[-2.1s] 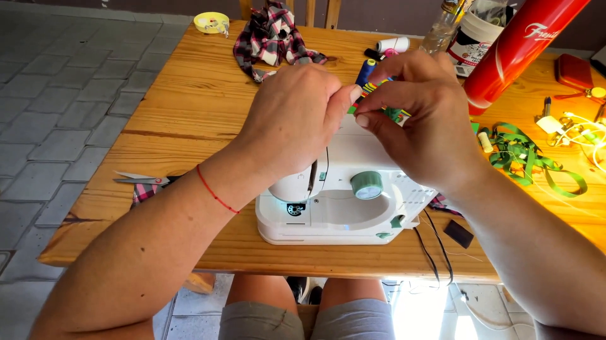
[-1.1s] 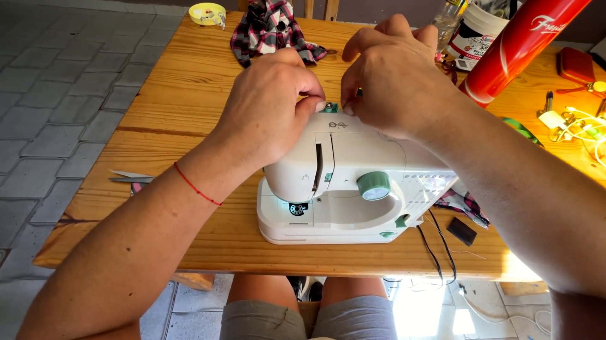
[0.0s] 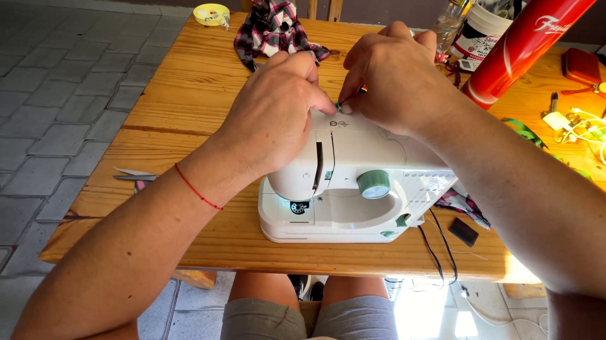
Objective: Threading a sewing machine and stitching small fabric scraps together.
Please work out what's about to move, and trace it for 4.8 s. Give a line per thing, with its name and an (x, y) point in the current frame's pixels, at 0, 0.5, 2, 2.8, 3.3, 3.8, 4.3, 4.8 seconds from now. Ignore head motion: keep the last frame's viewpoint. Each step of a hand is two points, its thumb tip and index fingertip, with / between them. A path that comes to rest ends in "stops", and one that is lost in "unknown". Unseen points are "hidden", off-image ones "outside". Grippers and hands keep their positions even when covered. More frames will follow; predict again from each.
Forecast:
thin sewing thread: (339, 110) (328, 113) (319, 103) (264, 76) (335, 103) (333, 106) stops
left hand: (300, 104)/(335, 112) (290, 107)/(307, 122) (291, 89)/(291, 87) (160, 54)/(158, 48) (319, 93)/(331, 84) (320, 93)/(321, 101) (302, 95)/(303, 113) (303, 105)/(297, 112)
right hand: (346, 106)/(339, 105) (347, 112)/(343, 110) (354, 106)/(351, 115) (357, 99)/(356, 114) (357, 96)/(357, 116) (357, 96)/(358, 116) (352, 99)/(354, 116) (355, 103)/(353, 117)

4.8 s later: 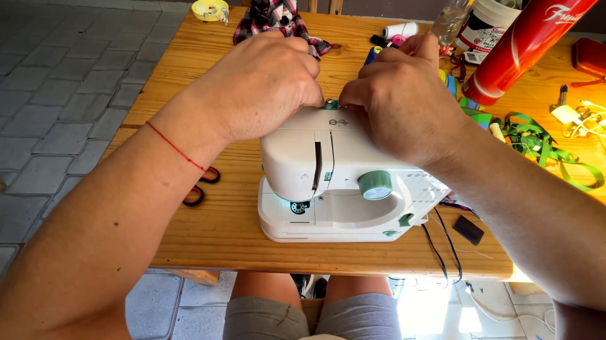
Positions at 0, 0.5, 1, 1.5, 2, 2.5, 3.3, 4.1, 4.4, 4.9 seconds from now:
thin sewing thread: (331, 105) (327, 117) (337, 213) (326, 231) (327, 225) (328, 240) (324, 222) (322, 223) (309, 235) (254, 227)
left hand: (302, 103)/(296, 110) (294, 131)/(310, 148) (331, 310)/(339, 303) (304, 315)/(314, 309) (316, 292)/(321, 285) (317, 284)/(322, 278) (317, 282)/(322, 276) (313, 283)/(318, 276) (276, 281)/(284, 273) (203, 240)/(213, 242)
right hand: (356, 101)/(354, 115) (360, 102)/(364, 114) (351, 93)/(354, 113) (349, 88)/(342, 108) (352, 90)/(348, 108) (337, 236)/(327, 225) (329, 206)/(326, 202) (323, 198)/(320, 204) (307, 207)/(309, 217) (284, 215)/(282, 216)

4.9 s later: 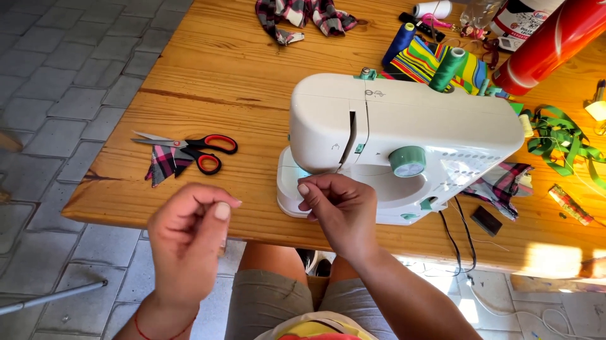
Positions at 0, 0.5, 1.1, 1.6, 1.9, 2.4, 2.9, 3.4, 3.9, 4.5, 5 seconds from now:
thin sewing thread: (275, 196) (322, 137) (342, 117) (353, 113) (357, 114) (359, 110) (335, 80) (317, 96) (317, 80) (318, 26) (318, 131)
left hand: (225, 204)/(235, 207) (276, 110)/(294, 104) (311, 84)/(326, 78) (335, 99)/(351, 91) (339, 100)/(355, 95) (339, 94)/(356, 87) (310, 39)/(344, 20) (284, 42)/(310, 38) unknown
right hand: (303, 187)/(301, 189) (476, 214)/(466, 196) (512, 149)/(496, 129) (523, 134)/(489, 135) (521, 142)/(487, 132) (521, 137)/(485, 132) (524, 150)/(505, 123) (540, 177)/(563, 147) (507, 109)/(510, 59) (387, 50)/(376, 51) (365, 89)/(358, 62)

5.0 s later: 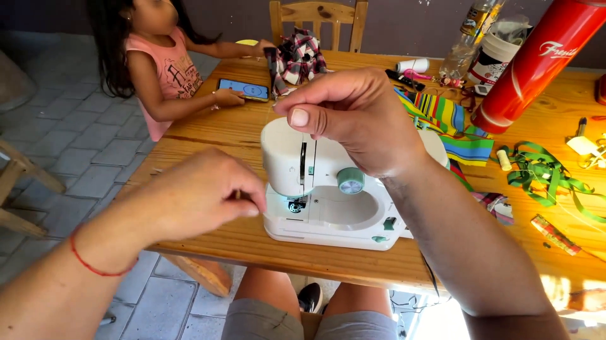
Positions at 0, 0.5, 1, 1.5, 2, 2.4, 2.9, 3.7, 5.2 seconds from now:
thin sewing thread: (271, 151) (267, 126) (284, 126) (288, 118) (297, 117) (287, 109) (298, 161) (306, 153) (293, 156)
left hand: (256, 214)/(263, 215) (261, 126)/(258, 123) (305, 155)/(278, 143) (280, 117)/(277, 128) (291, 110)/(291, 115) (279, 106)/(274, 111) (290, 151)/(280, 172) (298, 166)/(299, 149) (283, 147)/(283, 152)
right hand: (289, 118)/(285, 101) (278, 143)/(275, 126) (283, 126)/(282, 120) (288, 129)/(292, 117) (300, 130)/(272, 113) (293, 116)/(292, 108) (308, 166)/(302, 156) (313, 155)/(315, 164) (447, 173)/(443, 145)

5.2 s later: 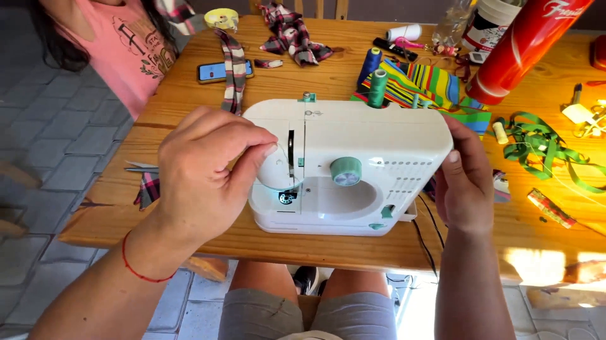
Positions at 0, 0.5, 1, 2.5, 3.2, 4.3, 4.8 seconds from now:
thin sewing thread: (283, 147) (285, 147) (288, 147) (293, 140) (296, 138) (318, 148) (285, 195)
left hand: (271, 138)/(271, 143) (273, 137)/(276, 145) (275, 138)/(281, 147) (277, 139)/(279, 132) (280, 142)/(283, 132) (130, 116)/(138, 127) (248, 201)/(257, 201)
right hand: (451, 153)/(445, 122) (454, 149)/(445, 129) (462, 134)/(436, 133) (309, 136)/(307, 141) (311, 136)/(309, 140) (352, 155)/(352, 150) (305, 219)/(299, 209)

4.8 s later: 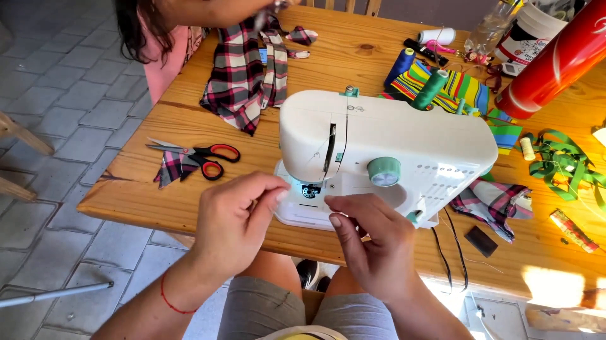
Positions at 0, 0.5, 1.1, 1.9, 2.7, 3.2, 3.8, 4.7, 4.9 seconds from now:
white sewing machine: (368, 159) (368, 159) (368, 159) (368, 159) (368, 159) (368, 159) (374, 155) (386, 156) (386, 156)
thin sewing thread: (317, 189) (310, 214) (327, 209) (317, 213) (314, 203) (290, 204) (302, 209) (305, 231) (306, 226)
left hand: (279, 190)/(287, 191) (307, 263)/(315, 256) (316, 215)/(324, 223) (317, 235)/(318, 247) (296, 223)/(300, 228) (270, 213)/(273, 218) (286, 220)/(291, 216) (300, 281)/(300, 264) (285, 233)/(305, 233)
right hand: (336, 215)/(330, 204) (322, 211)/(309, 213) (353, 220)/(338, 207) (317, 186)/(324, 204) (334, 178)/(340, 187) (308, 191)/(337, 196) (414, 228)/(457, 194) (305, 236)/(305, 232) (303, 250)/(301, 254)

